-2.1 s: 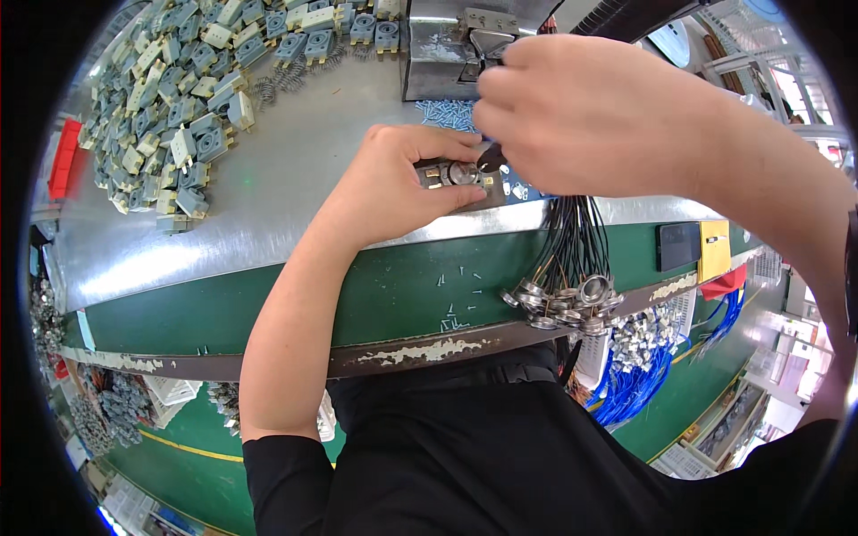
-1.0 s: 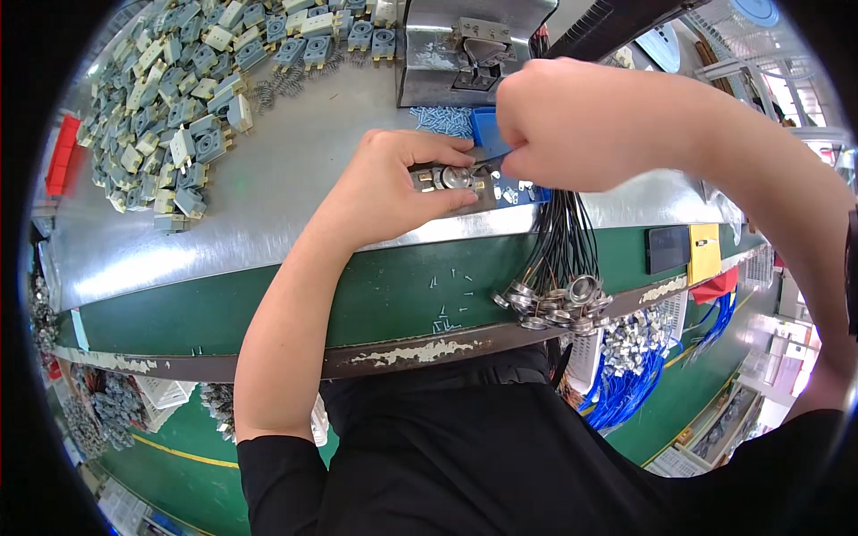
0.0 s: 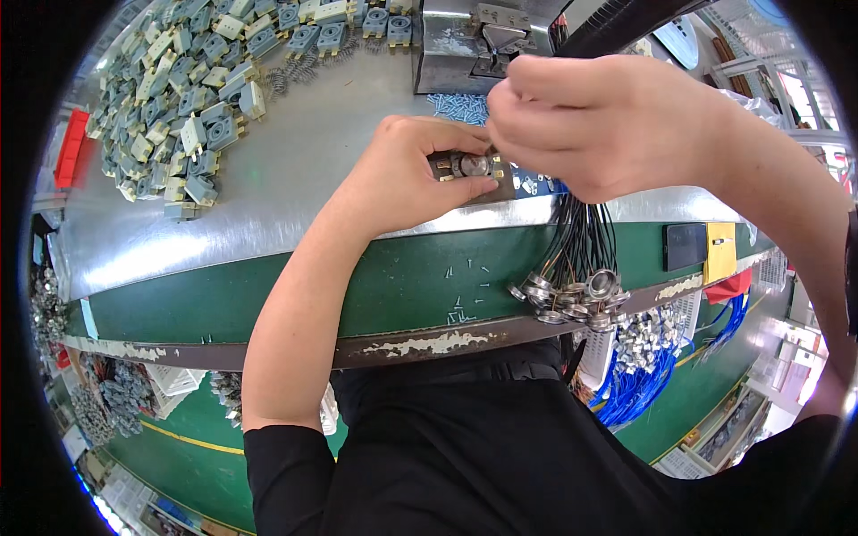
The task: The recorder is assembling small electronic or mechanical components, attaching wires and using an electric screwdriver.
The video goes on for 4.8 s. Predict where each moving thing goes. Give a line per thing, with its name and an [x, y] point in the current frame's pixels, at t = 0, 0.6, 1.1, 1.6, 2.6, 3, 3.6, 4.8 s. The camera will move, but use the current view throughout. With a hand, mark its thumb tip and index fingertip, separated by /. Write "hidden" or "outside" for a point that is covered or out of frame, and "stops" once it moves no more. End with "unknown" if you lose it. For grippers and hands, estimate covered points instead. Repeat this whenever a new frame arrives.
green-handled pliers: hidden [661, 183] [581, 149] hidden hidden hidden [507, 193] [514, 202]
right hand: [565, 116]/[539, 110] [656, 166]/[608, 145] [545, 162]/[568, 160] [516, 173]/[513, 162] [507, 182]/[510, 167] [512, 182]/[514, 169] stops

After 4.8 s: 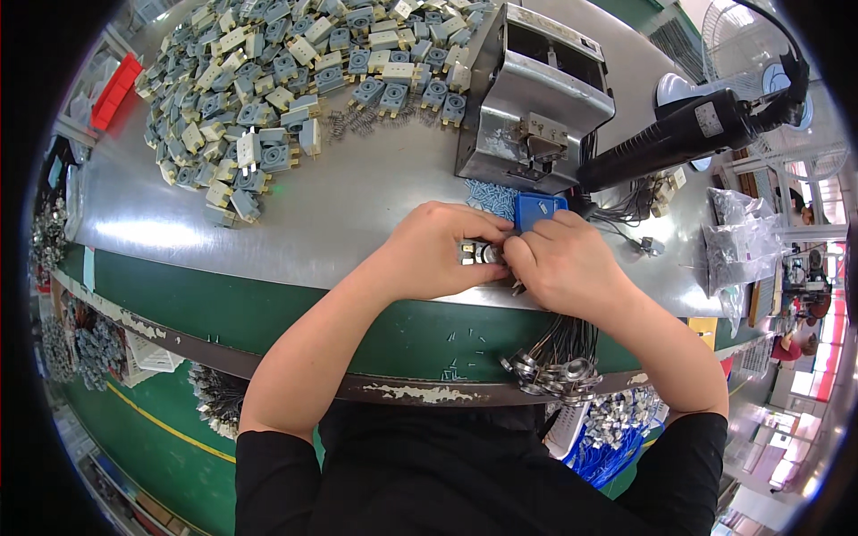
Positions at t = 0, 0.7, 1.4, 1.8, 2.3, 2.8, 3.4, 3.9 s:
green-handled pliers: [517, 285] [529, 288] [554, 308] [606, 301] [649, 293] [682, 287] stops
right hand: [522, 266]/[526, 257] [533, 268]/[525, 253] [548, 294]/[522, 276] [508, 358]/[514, 346] [683, 280]/[687, 274] [622, 291]/[622, 266] [531, 281]/[515, 254] [656, 247]/[651, 237]

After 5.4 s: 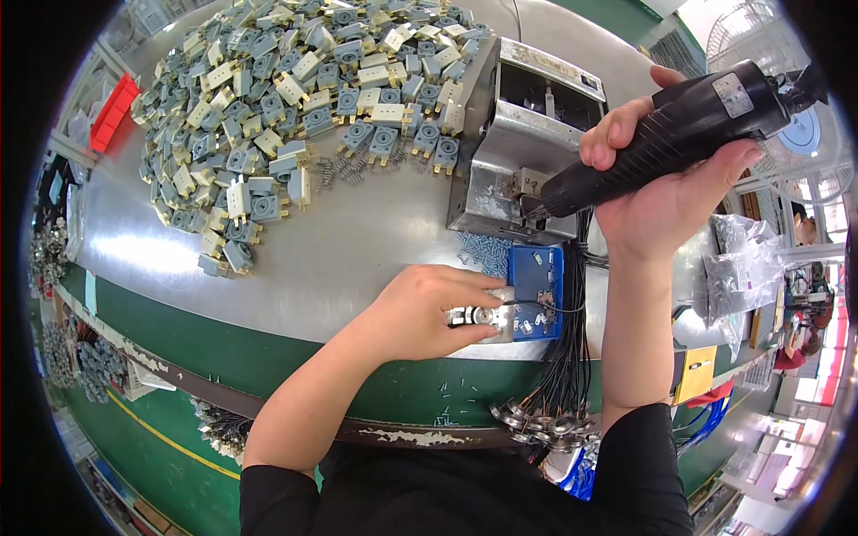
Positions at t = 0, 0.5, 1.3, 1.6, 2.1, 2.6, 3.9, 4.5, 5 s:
black electric screwdriver: [670, 134] [670, 148] [643, 286] [634, 319] [630, 341] [675, 234] [666, 208] stops
grey and cream switch housing: hidden [467, 317] [477, 308] [478, 306] [482, 302] [466, 302] [684, 237] [658, 243] [658, 243]
round metal capsule with black wire: hidden [485, 317] [487, 312] [487, 311] [489, 309] [485, 309] [681, 263] hidden hidden
round metal capsule with black wire: hidden hidden hidden hidden hidden hidden hidden [511, 422] [454, 365]
right hand: [770, 161]/[637, 65] [778, 207]/[622, 80] [747, 366]/[608, 168] [718, 418]/[603, 252] [694, 436]/[587, 283] [755, 282]/[646, 146] [689, 262]/[696, 242] [577, 297]/[584, 298] [587, 306]/[577, 298]

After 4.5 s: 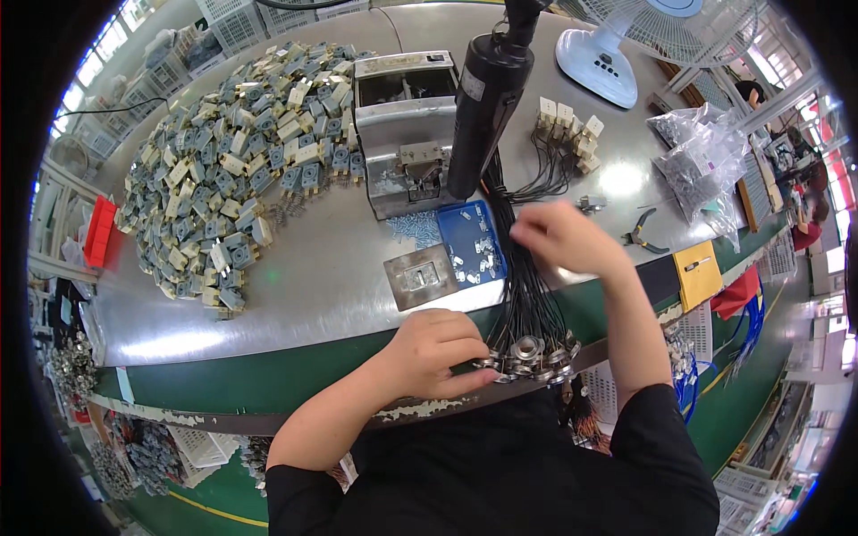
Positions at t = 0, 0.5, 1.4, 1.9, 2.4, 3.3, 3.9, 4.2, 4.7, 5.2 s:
round metal capsule with black wire: [485, 363] [391, 310] [387, 290] [404, 269] [428, 287] [438, 300] [432, 288] [409, 270] [403, 258] [543, 192]
left hand: [497, 373]/[482, 357] [429, 301]/[422, 316] [403, 295]/[396, 285] [401, 287]/[399, 261] [425, 294]/[445, 271] [446, 311]/[445, 295] [433, 293]/[438, 277] [386, 266]/[410, 261] [407, 260]/[407, 245] [271, 226]/[253, 218]
right hand: [517, 235]/[528, 235] [534, 242]/[526, 239] [427, 306]/[419, 291] [440, 276]/[427, 268] [447, 280]/[444, 272] [438, 298]/[459, 281] [432, 265]/[437, 264] [438, 264]/[410, 251] [444, 270]/[408, 243] [503, 263]/[479, 227]

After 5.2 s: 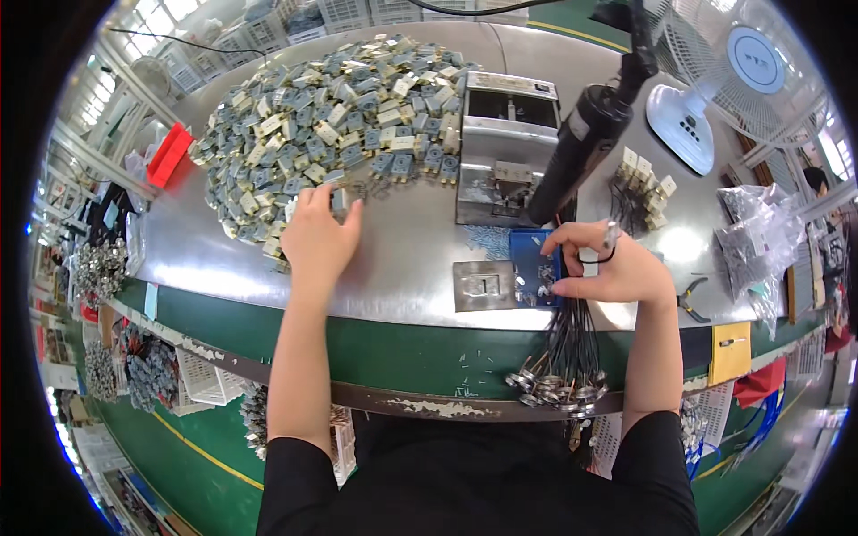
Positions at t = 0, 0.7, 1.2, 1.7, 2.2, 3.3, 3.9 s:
round metal capsule with black wire: [611, 236] [533, 264] [526, 253] [539, 237] [551, 226] [587, 245] [565, 255]
grey and cream switch housing: [339, 202] [376, 278] [461, 300] [468, 283] [478, 280] [487, 283] [485, 285]
left hand: [351, 201]/[335, 189] [374, 290]/[371, 263] [460, 322]/[461, 276] [473, 288]/[465, 263] [503, 292]/[464, 277] [488, 299]/[486, 284] [383, 201]/[380, 191]
right hand: [560, 292]/[547, 253] [554, 271]/[545, 261] [557, 259]/[545, 255] [561, 258]/[550, 254] [549, 264]/[545, 258] [562, 261]/[553, 258] [562, 271]/[544, 273]

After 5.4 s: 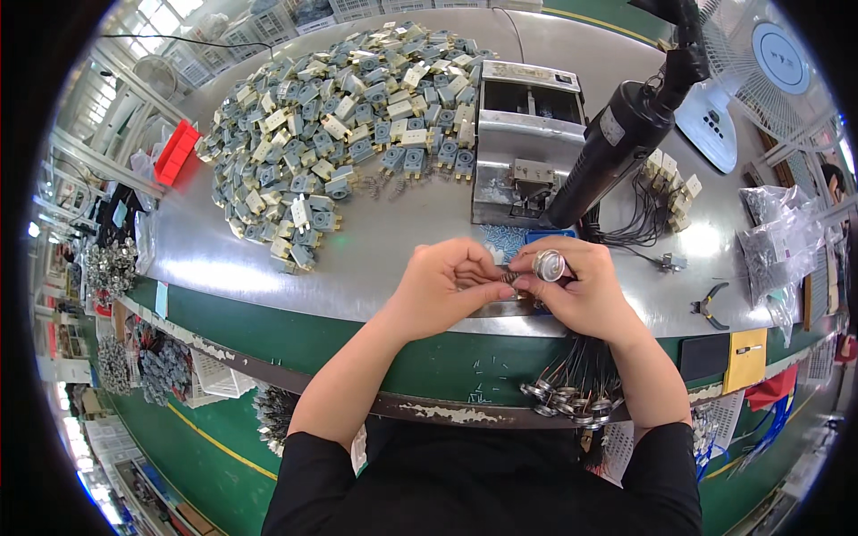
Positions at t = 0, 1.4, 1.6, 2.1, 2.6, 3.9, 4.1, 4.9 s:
round metal capsule with black wire: [550, 265] [534, 248] [503, 265] [493, 275] [504, 289] stops
grey and cream switch housing: hidden [508, 290] [499, 292] [504, 291] [485, 291] stops
left hand: [500, 290]/[492, 277] [502, 305]/[507, 284] [501, 303]/[500, 284] [501, 290]/[498, 253] [508, 306]/[507, 274] stops
right hand: [521, 286]/[516, 265] [558, 264]/[546, 278] [532, 285]/[527, 285] [524, 276]/[517, 274] [531, 284]/[525, 276] [538, 287]/[529, 278] [542, 286]/[526, 278] [537, 270]/[531, 263]

